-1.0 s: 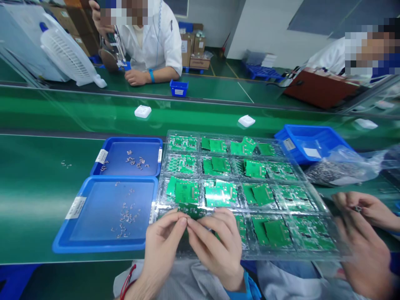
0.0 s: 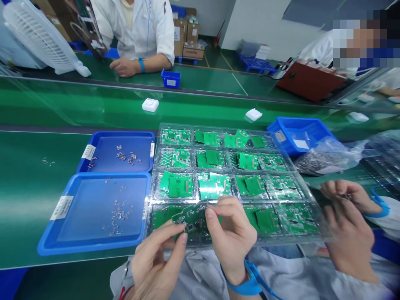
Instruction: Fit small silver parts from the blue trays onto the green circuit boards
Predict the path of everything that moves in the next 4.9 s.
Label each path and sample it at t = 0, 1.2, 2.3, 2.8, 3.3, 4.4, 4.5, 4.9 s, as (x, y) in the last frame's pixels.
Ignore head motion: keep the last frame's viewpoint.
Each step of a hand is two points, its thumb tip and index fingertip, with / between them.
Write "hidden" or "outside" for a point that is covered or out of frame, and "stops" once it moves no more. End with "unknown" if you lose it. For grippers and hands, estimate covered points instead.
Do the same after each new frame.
green circuit board: (191, 217) (191, 219) (191, 230) (191, 230) (190, 229) (172, 151) (173, 151) (180, 155)
left hand: (181, 233)/(180, 227) (184, 233)/(192, 231) (192, 255)/(208, 262) (189, 249)/(204, 258) unknown
right hand: (209, 205)/(208, 213) (211, 210)/(212, 217) (206, 209)/(201, 215) (201, 209)/(198, 214) (199, 209)/(196, 213) (215, 219)/(209, 220) stops

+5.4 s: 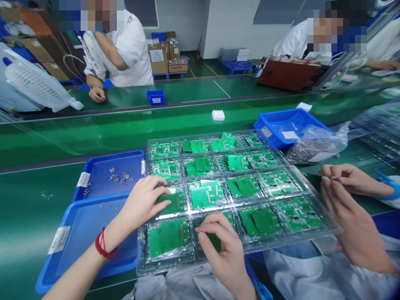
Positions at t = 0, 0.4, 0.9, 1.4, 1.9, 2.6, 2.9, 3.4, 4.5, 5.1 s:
green circuit board: (173, 201) (179, 231) (205, 256) (203, 253) (202, 253) (199, 273) (185, 277) (192, 272) (183, 259) (195, 263)
small silver part: hidden hidden hidden hidden hidden (160, 233) (167, 238) (177, 234) (176, 236) hidden
left hand: (169, 199)/(167, 195) (160, 255)/(169, 266) (122, 184)/(124, 178) (127, 174)/(129, 174) (127, 171)/(131, 170) (168, 233)/(175, 239) (174, 236)/(181, 243) (172, 233)/(185, 226) (168, 239)/(170, 237) (132, 181)/(135, 177)
right hand: (203, 229)/(197, 233) (192, 233)/(192, 242) (212, 227)/(212, 244) (209, 225)/(211, 242) (207, 225)/(210, 242) (186, 225)/(182, 246) (176, 241)/(175, 252) (183, 232)/(182, 252) (182, 238)/(176, 242) (192, 237)/(184, 242)

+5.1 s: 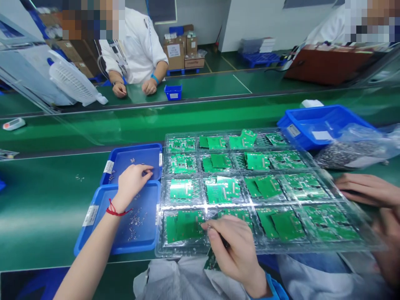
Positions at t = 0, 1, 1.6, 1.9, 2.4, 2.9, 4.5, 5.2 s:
green circuit board: (214, 252) (166, 277) outside outside (193, 290) (192, 254) hidden hidden
small silver part: hidden hidden hidden hidden hidden (235, 234) (239, 219) (235, 216)
left hand: (151, 171)/(153, 168) (173, 248)/(185, 259) (196, 268)/(194, 282) (195, 268)/(201, 272) (199, 259)/(201, 274) (188, 227)/(189, 239) unknown
right hand: (211, 228)/(204, 230) (220, 232)/(224, 255) (205, 279)/(194, 258) (197, 281)/(185, 269) (199, 267)/(196, 271) (231, 231)/(229, 232) (239, 218)/(244, 227) (236, 217)/(239, 218)

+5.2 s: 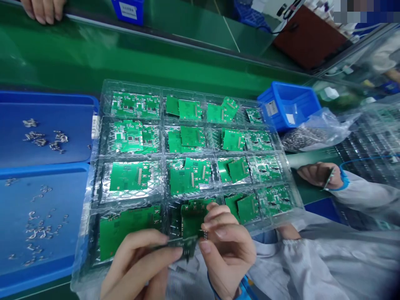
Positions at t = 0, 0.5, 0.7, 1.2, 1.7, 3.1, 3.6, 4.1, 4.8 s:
green circuit board: hidden (180, 258) (179, 260) (174, 264) (162, 240) hidden (181, 263) (164, 267) (173, 250)
small silver part: (205, 235) (188, 272) (186, 270) (182, 268) (198, 247) (187, 238) (185, 247) hidden hidden
right hand: (206, 237)/(212, 237) (188, 275)/(192, 271) (188, 271)/(191, 273) (181, 285)/(174, 262) (201, 247)/(192, 239) (191, 236)/(179, 231) (192, 246)/(177, 240) (184, 252)/(176, 238) (192, 237)/(192, 249)

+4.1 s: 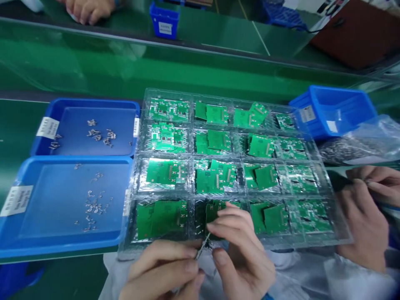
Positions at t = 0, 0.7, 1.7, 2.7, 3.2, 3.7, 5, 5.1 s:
green circuit board: (200, 252) (204, 240) (199, 232) (174, 194) hidden hidden (176, 246) (163, 245)
left hand: (200, 269)/(198, 263) (78, 169)/(69, 170) (88, 183)/(84, 184) (131, 195)/(141, 190) unknown
right hand: (219, 242)/(210, 229) (222, 233)/(223, 243) (217, 230)/(217, 238) (193, 199)/(198, 188) (182, 221)/(186, 223) (186, 217)/(185, 227) (181, 244)/(188, 254) (187, 240)/(191, 251)

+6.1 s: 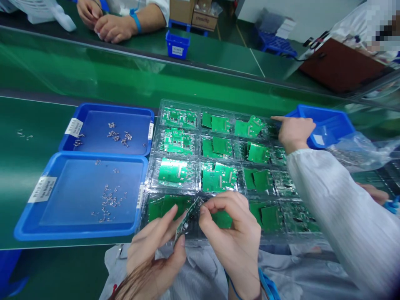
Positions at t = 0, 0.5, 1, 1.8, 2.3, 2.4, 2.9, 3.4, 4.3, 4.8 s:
green circuit board: (188, 218) (190, 224) (156, 149) (185, 173) (194, 171) stops
green circuit board: (173, 172) (173, 172) (173, 172) (169, 172) (159, 163) (181, 181) (196, 200) (196, 201) (196, 200) (185, 192)
left hand: (177, 231)/(174, 205) (180, 239)/(184, 219) (150, 157)/(150, 140) (167, 174)/(174, 167) (150, 167)/(156, 153) (158, 177)/(153, 145) (97, 133)/(91, 112) (144, 146)/(145, 142) (143, 147)/(142, 151) (155, 179)/(153, 186)
right hand: (206, 204)/(206, 214) (206, 208)/(204, 216) (213, 214)/(212, 222) (209, 210)/(207, 217) (206, 210)/(202, 213) (204, 207)/(199, 204) (208, 203)/(205, 215) (211, 204)/(208, 214) (210, 203)/(206, 213) (201, 195)/(199, 207)

